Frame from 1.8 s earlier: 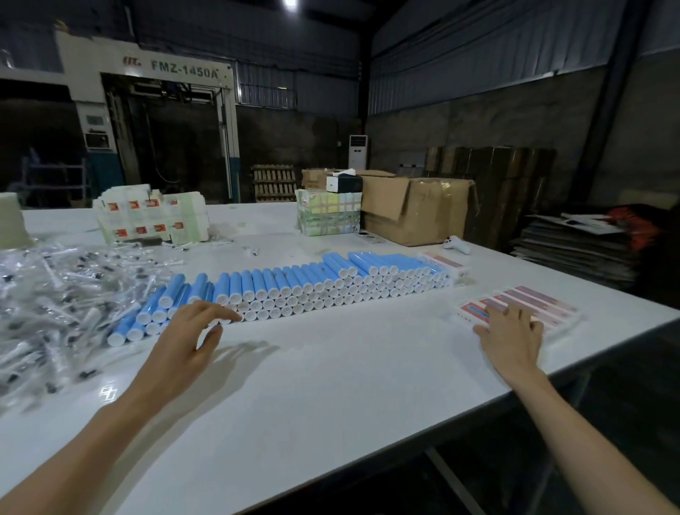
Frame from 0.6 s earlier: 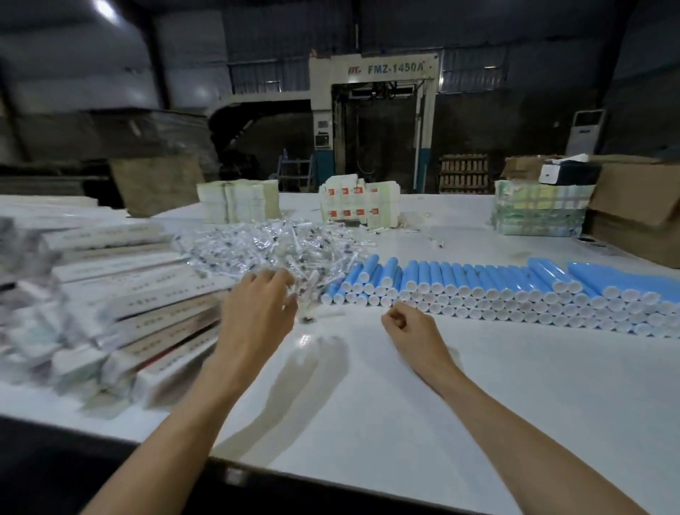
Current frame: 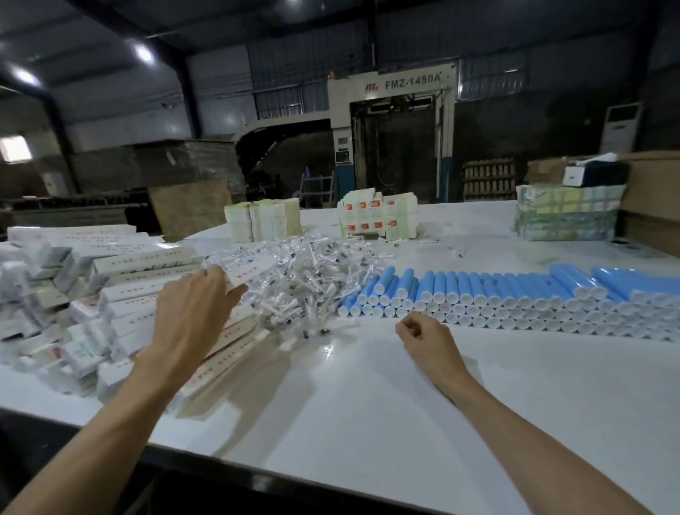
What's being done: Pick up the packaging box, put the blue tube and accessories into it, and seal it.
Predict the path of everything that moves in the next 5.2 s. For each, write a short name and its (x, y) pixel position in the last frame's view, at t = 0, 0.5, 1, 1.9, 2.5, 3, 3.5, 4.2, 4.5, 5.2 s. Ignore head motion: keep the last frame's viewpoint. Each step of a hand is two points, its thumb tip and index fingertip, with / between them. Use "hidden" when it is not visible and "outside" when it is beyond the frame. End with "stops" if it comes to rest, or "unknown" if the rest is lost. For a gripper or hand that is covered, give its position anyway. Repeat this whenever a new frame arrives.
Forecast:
white printed packaging box: (218, 280) (401, 271) (406, 321) (393, 303) (415, 322) (412, 324) (392, 305) (305, 274) (342, 283) (412, 316)
blue tube: (581, 279) (581, 279) (581, 279) (577, 280) (484, 214) (446, 237) hidden hidden hidden hidden
left hand: (245, 285)/(217, 294) (402, 284)/(396, 277) (413, 297)/(427, 305) (396, 288)/(404, 290) (427, 307)/(430, 304) (425, 306)/(430, 303) (399, 287)/(407, 292) (300, 251)/(309, 257) (345, 269)/(348, 269) (425, 310)/(427, 301)
right hand: (399, 327)/(404, 340) (412, 292)/(397, 304) (423, 286)/(414, 291) (568, 285)/(565, 279) (483, 212)/(493, 204) (440, 234)/(440, 247) (421, 246)/(416, 240) (350, 329)/(339, 328) (392, 299)/(389, 296) (440, 240)/(450, 221)

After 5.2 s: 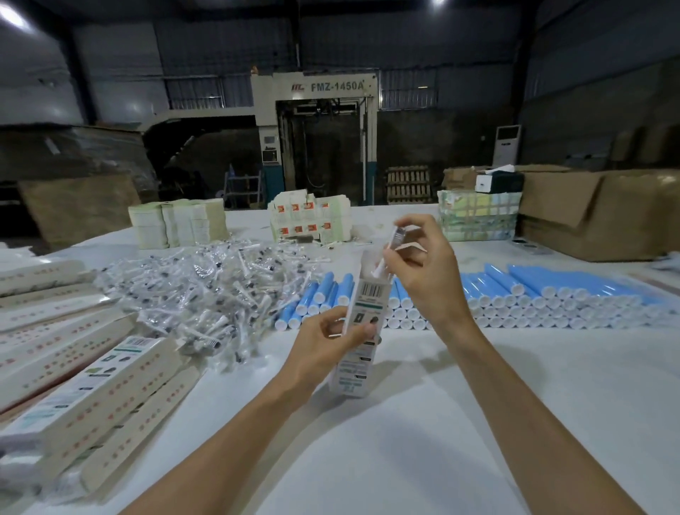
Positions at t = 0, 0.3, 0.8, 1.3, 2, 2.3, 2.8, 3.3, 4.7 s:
white printed packaging box: (361, 331) (359, 333) (346, 334) (351, 335) (347, 351) (351, 354) (349, 367) (352, 359) (347, 331)
left hand: (373, 322)/(374, 312) (373, 321)/(373, 311) (361, 312)/(362, 306) (362, 320)/(327, 274) (355, 312)/(344, 279) (357, 315)/(347, 287) (364, 325)/(356, 294) (368, 326)/(351, 282) (336, 298)/(311, 279)
right hand: (386, 248)/(396, 227) (379, 249)/(391, 236) (354, 277)/(349, 272) (353, 295)/(355, 264) (361, 301)/(358, 290) (366, 301)/(361, 297) (378, 297)/(366, 294) (376, 284)/(366, 286) (358, 304)/(330, 321)

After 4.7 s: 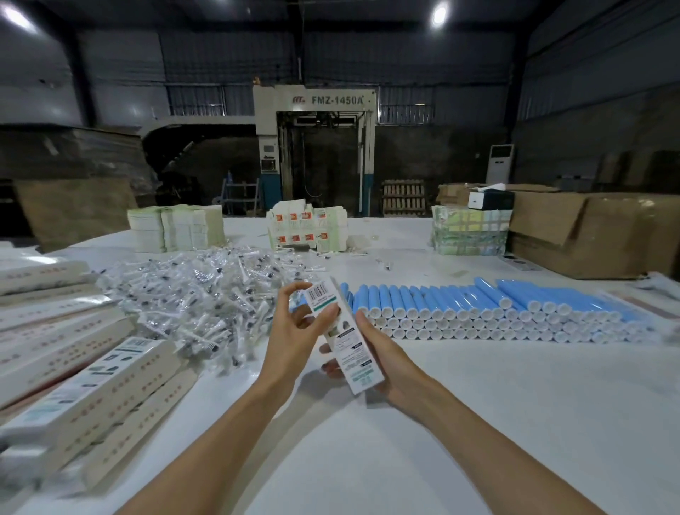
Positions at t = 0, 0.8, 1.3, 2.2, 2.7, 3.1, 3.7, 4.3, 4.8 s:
white printed packaging box: (344, 336) (584, 337) outside outside hidden hidden hidden hidden hidden
white printed packaging box: (93, 388) (93, 388) (93, 388) (93, 388) (93, 388) (120, 382) (333, 322) (336, 338) (315, 321)
left hand: (334, 305)/(310, 287) (350, 347)/(361, 330) (349, 354)/(366, 352) (340, 339)/(351, 338) (210, 342)/(190, 320) (150, 375)/(116, 346) (329, 356)/(300, 295) (335, 311)/(336, 306) (316, 303)/(315, 299)
right hand: (354, 312)/(327, 327) (576, 345)/(590, 324) outside (401, 324)/(401, 339) (366, 349)/(366, 361) (364, 349)/(363, 361) (364, 319)/(352, 328) (393, 309)/(388, 311) (375, 283)/(386, 291)

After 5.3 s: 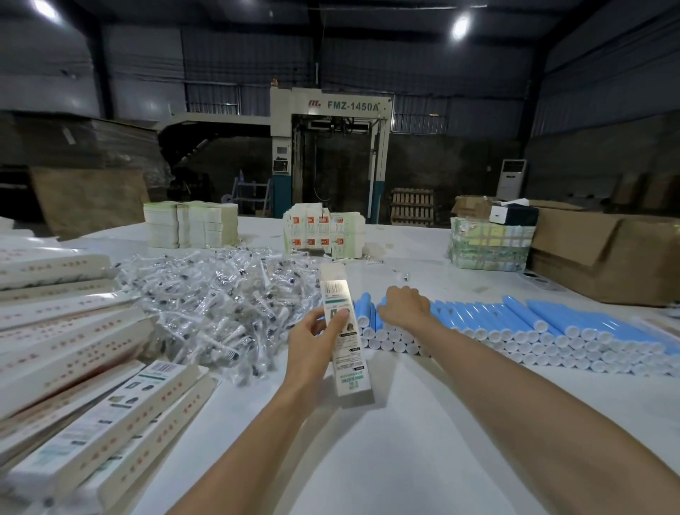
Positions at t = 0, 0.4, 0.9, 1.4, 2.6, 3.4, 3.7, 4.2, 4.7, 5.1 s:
white printed packaging box: (346, 338) (352, 338) (408, 375) (421, 388) (395, 387) (175, 288) (168, 285) (334, 318) (441, 358) (436, 362)
blue tube: (391, 310) (383, 287) (448, 254) (439, 260) (387, 298) hidden hidden hidden hidden hidden
wrapped white brush head: hidden hidden hidden hidden hidden hidden hidden (425, 300) (473, 267) (410, 277)
left hand: (341, 310)/(340, 306) (354, 316)/(354, 312) (401, 343)/(361, 275) (408, 355)/(382, 292) (397, 350)/(368, 296) (223, 283)/(167, 256) (215, 278)/(156, 257) (329, 295)/(288, 263) (414, 335)/(381, 298) (415, 337)/(386, 297)
right hand: (382, 304)/(392, 303) (382, 288)/(393, 300) (440, 255)/(455, 238) (423, 263)/(452, 226) (380, 296)/(374, 284) (284, 359)/(260, 334) (277, 353)/(260, 345) (426, 297)/(430, 293) (482, 262)/(502, 254) (411, 266)/(415, 250)

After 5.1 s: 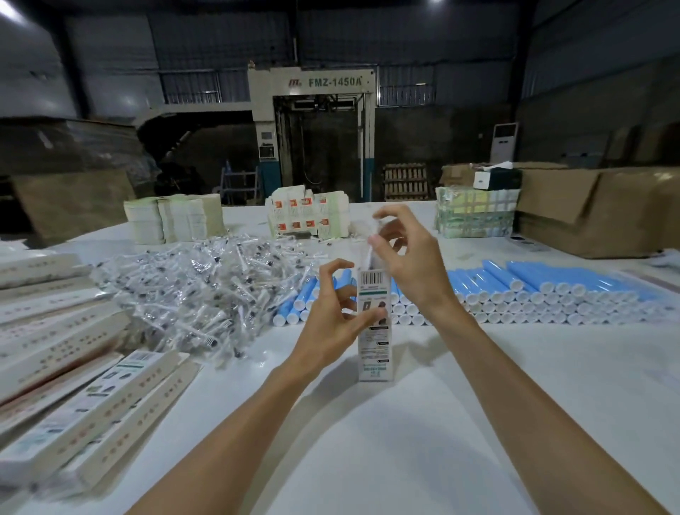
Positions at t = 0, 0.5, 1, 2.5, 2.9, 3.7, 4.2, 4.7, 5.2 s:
white printed packaging box: (374, 322) (371, 323) (371, 325) (378, 354) (376, 355) (375, 352) (380, 352) (379, 340) (414, 328)
left hand: (383, 305)/(352, 269) (377, 300)/(345, 263) (373, 300)/(349, 262) (387, 321)/(368, 284) (386, 323)/(362, 280) (380, 321)/(362, 279) (380, 319)/(361, 288) (378, 310)/(355, 281) (371, 309)/(351, 278)
right hand: (372, 236)/(375, 220) (369, 257)/(364, 255) (364, 287)/(368, 260) (388, 272)/(379, 282) (385, 284)/(381, 283) (376, 288)/(364, 278) (377, 290)/(364, 286) (377, 282)/(371, 274) (401, 302)/(388, 311)

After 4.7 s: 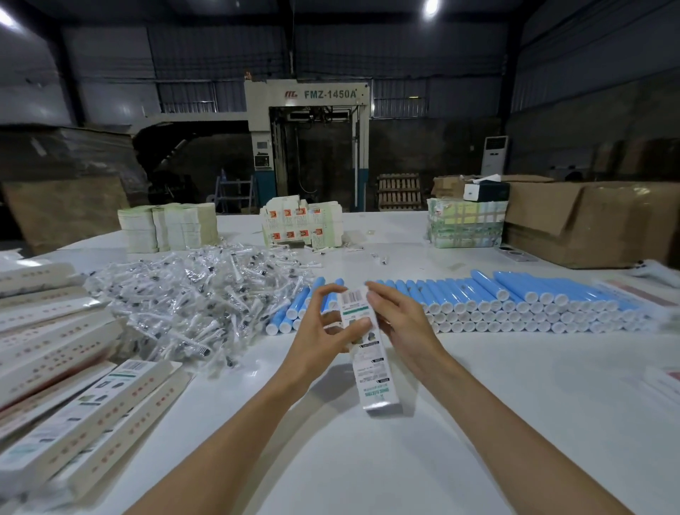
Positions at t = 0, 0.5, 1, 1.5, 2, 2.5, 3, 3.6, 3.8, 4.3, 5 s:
white printed packaging box: (368, 348) (401, 337) outside outside outside hidden hidden hidden hidden hidden hidden
white printed packaging box: (85, 417) (85, 417) (85, 417) (85, 417) (85, 417) (85, 417) (111, 396) (229, 343) (286, 331) (299, 322) (295, 324)
left hand: (369, 319)/(347, 291) (362, 318)/(343, 288) (378, 353)/(388, 334) (379, 348)/(390, 339) (368, 344)/(382, 338) (301, 339)/(305, 326) (151, 382)/(104, 371) (268, 324)/(231, 296) (296, 287)/(295, 301) (292, 297)/(293, 298) (298, 297)/(294, 295)
right hand: (368, 292)/(363, 284) (391, 312)/(379, 321) outside outside (523, 311)/(520, 323) (362, 345)/(355, 354) (357, 343)/(348, 354) (357, 346)/(349, 357) (358, 345)/(350, 356) (375, 305)/(373, 316) (366, 291)/(366, 291)

